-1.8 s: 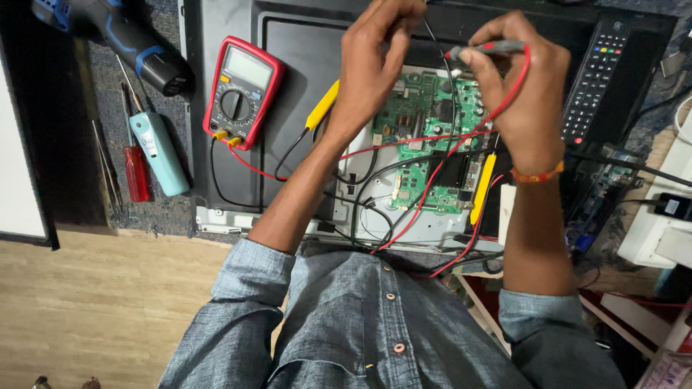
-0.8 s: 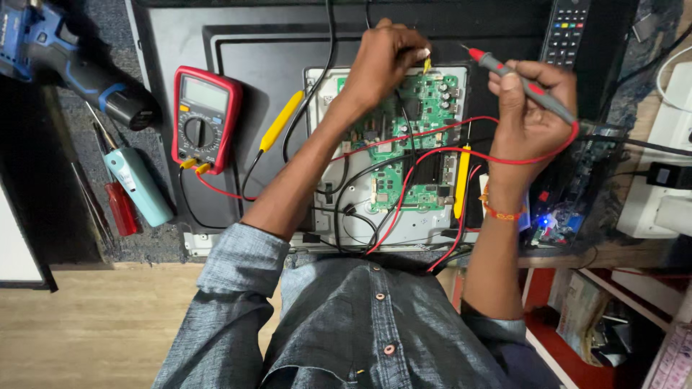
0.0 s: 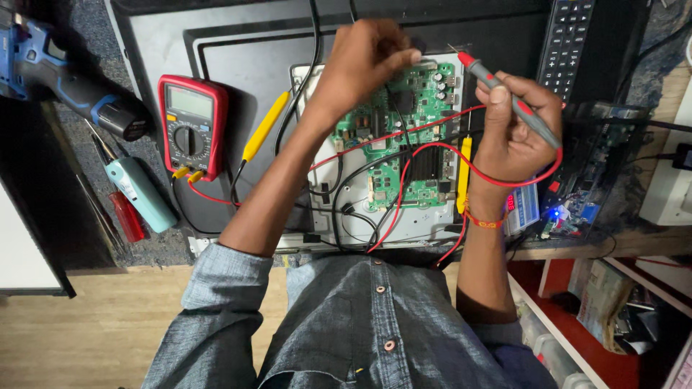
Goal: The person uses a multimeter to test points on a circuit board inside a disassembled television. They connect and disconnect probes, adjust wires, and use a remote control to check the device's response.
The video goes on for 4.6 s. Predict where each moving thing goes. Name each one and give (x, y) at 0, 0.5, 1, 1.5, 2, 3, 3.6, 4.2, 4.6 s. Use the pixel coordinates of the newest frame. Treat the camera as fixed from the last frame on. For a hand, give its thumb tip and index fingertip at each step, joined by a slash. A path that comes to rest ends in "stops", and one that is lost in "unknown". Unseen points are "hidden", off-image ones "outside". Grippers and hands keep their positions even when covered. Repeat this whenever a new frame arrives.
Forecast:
red-tipped gray test probe with red lead: (508, 98) (500, 101) (455, 102) (452, 99) (450, 91) (438, 41) (422, 46) hidden hidden
small white connector with yellow wires: (417, 57) (412, 53) (403, 54) (402, 53) (402, 56) (411, 59) (411, 63) (417, 55) (421, 49)
left hand: (417, 54)/(405, 50) (401, 52)/(399, 43) (401, 52)/(397, 50) (401, 50)/(398, 50) (400, 59)/(395, 52) (398, 48)/(394, 38) (404, 55)/(402, 47) (400, 36)/(402, 29) unknown
right hand: (500, 88)/(508, 82) (489, 90)/(499, 83) (443, 92)/(452, 87) (438, 89)/(448, 83) (434, 81)/(442, 74) (435, 62)/(453, 38) (432, 62)/(452, 43) (433, 61)/(450, 49) (438, 47)/(445, 36)

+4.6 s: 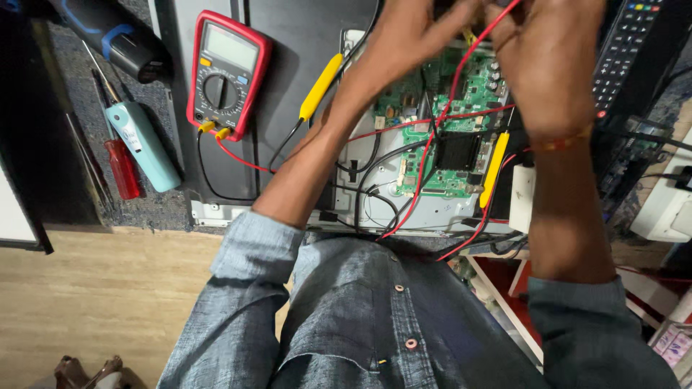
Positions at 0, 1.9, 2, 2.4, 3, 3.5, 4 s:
red-tipped gray test probe with red lead: hidden outside outside (499, 2) outside outside hidden
right hand: (501, 25)/(511, 13) outside (530, 5)/outside unknown

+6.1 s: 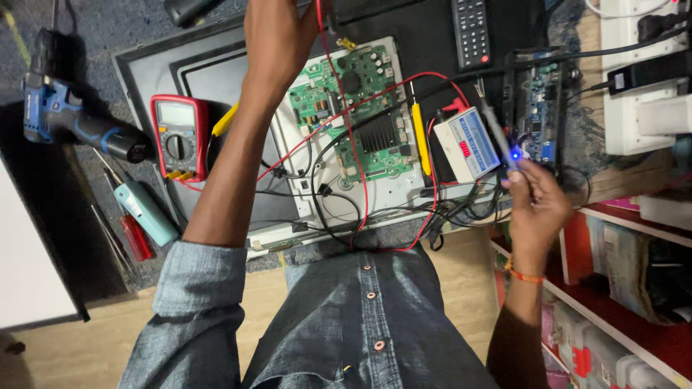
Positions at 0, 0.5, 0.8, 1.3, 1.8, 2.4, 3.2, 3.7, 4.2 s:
gray test probe with black lead: (496, 132) (487, 133) (484, 124) (484, 124) (484, 124) (484, 124) (484, 124) (484, 124) (490, 125)
right hand: (514, 174)/(521, 160) (502, 163)/(509, 152) (652, 64)/(650, 53) (646, 43)/(657, 15) (647, 46)/(639, 22) (618, 29)/(621, 2) (539, 184)/(541, 180) (507, 201)/(507, 200) (496, 187)/(507, 183)

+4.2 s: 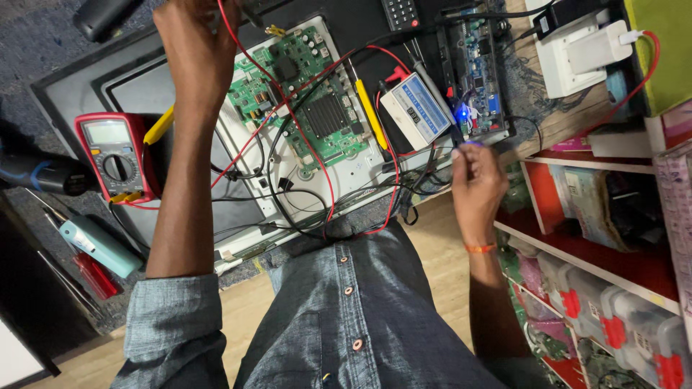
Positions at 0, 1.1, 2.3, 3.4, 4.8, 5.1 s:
gray test probe with black lead: (436, 95) (568, 95) outside outside outside outside
left hand: outside/(227, 3) outside outside (242, 5)/outside (247, 6)/outside (249, 7)/outside
right hand: (453, 153)/(461, 147) (572, 105)/(617, 90) outside outside outside outside

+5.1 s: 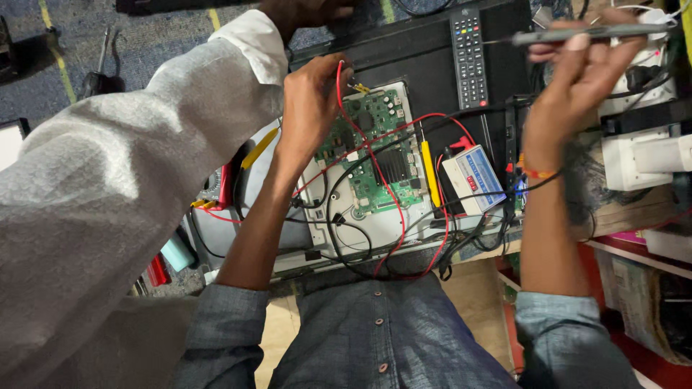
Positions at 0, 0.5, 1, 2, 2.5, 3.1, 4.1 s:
red-tipped gray test probe with red lead: (346, 76) (342, 76) (346, 75) (334, 92) (337, 99) (343, 98) (342, 86)
gray test probe with black lead: (584, 35) (531, 48) (525, 55) (375, 61) stops
left hand: (348, 72)/(345, 62) (349, 73)/(343, 62) (351, 70)/(347, 57) (344, 92)/(342, 73) (342, 105)/(343, 86) (343, 125)/(349, 104) (344, 105)/(344, 84)
right hand: (584, 42)/(633, 15) (534, 48)/(548, 35) (527, 53)/(538, 44) (376, 66)/(379, 53) (370, 69)/(375, 59) stops

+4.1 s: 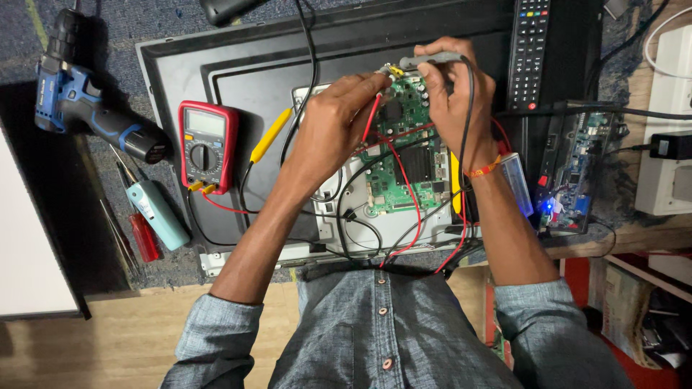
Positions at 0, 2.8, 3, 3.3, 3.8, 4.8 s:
red-tipped gray test probe with red lead: (382, 81) (366, 49) (371, 50) (373, 42) (351, 23) hidden
gray test probe with black lead: (430, 59) hidden (399, 32) (423, 26) (423, 26) (435, 37)
left hand: (382, 104)/(384, 80) (364, 43)/(350, 44) (370, 38)/(358, 36) (377, 36)/(366, 23) (374, 24)/(358, 23) (382, 22)/(363, 26)

